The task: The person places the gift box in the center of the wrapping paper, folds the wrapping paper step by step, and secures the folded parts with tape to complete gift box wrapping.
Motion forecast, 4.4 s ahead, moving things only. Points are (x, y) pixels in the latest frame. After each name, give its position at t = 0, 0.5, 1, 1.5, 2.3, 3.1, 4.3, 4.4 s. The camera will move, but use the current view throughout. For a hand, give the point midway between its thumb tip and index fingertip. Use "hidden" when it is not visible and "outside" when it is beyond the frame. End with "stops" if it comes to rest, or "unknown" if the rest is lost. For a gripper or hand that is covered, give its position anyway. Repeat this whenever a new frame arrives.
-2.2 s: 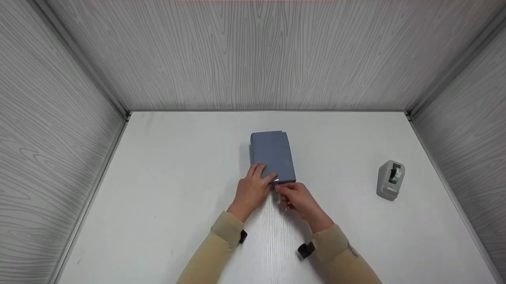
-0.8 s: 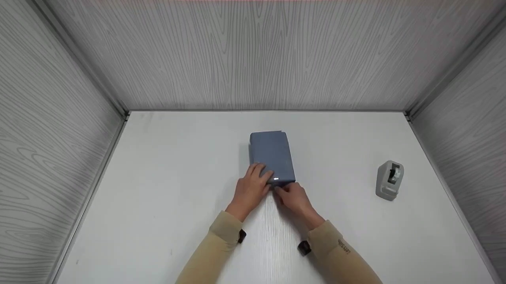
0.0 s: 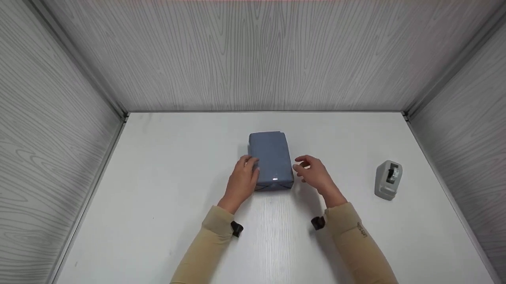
right hand: (291, 160) (285, 150) (287, 153) (292, 164) (291, 171) (289, 169) (290, 163) (290, 162)

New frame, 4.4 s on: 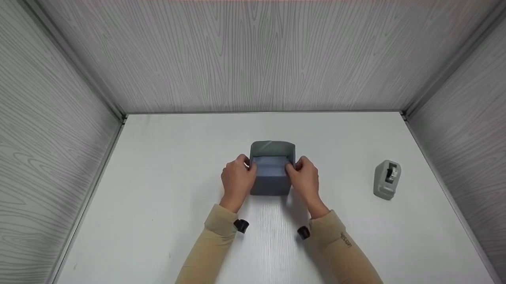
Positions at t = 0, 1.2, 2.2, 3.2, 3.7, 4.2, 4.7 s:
left hand: (248, 160) (259, 164) stops
right hand: (288, 163) (289, 162) (291, 164) (290, 159) (289, 152) (290, 160) (291, 165)

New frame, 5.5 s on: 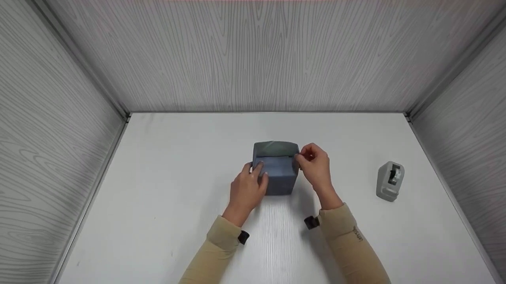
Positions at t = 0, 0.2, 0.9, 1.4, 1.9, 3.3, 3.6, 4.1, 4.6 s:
right hand: (295, 152) (295, 148) (295, 152) (294, 165) (294, 164) (272, 166) (270, 166) (274, 163) (283, 168)

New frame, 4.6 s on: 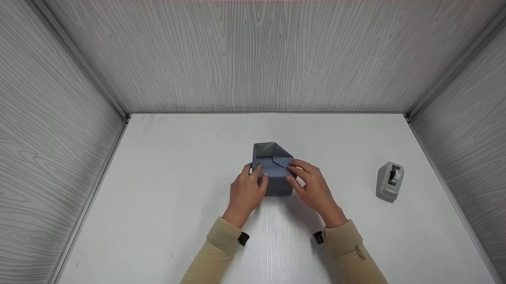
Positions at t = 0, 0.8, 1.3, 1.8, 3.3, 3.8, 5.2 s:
right hand: (283, 168) (273, 165) (291, 157) (285, 154) (284, 152) (282, 151) (279, 145)

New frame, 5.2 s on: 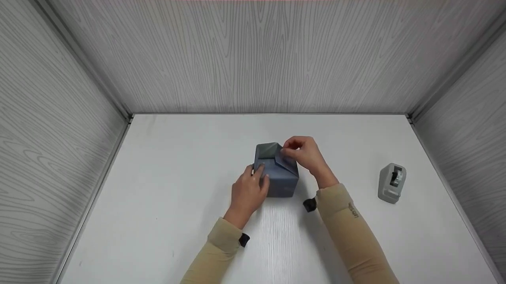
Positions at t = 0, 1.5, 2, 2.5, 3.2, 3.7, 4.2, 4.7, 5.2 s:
left hand: (263, 165) (263, 165) (263, 165) (258, 162) (252, 166) (254, 161) (253, 161) (251, 159) (251, 156)
right hand: (280, 146) (280, 166) (277, 170) stops

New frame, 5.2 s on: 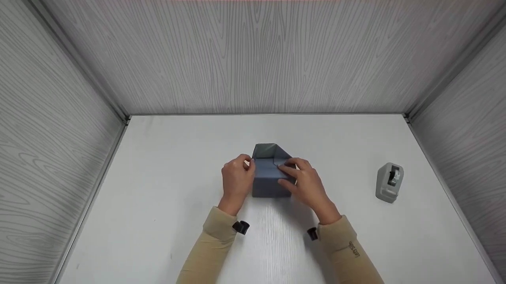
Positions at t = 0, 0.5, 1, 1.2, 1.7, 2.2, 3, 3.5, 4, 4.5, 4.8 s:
left hand: (249, 157) (251, 152) (251, 150) (251, 149) (251, 150) (251, 159) (257, 158) (264, 163) (268, 166) (261, 171) (259, 172)

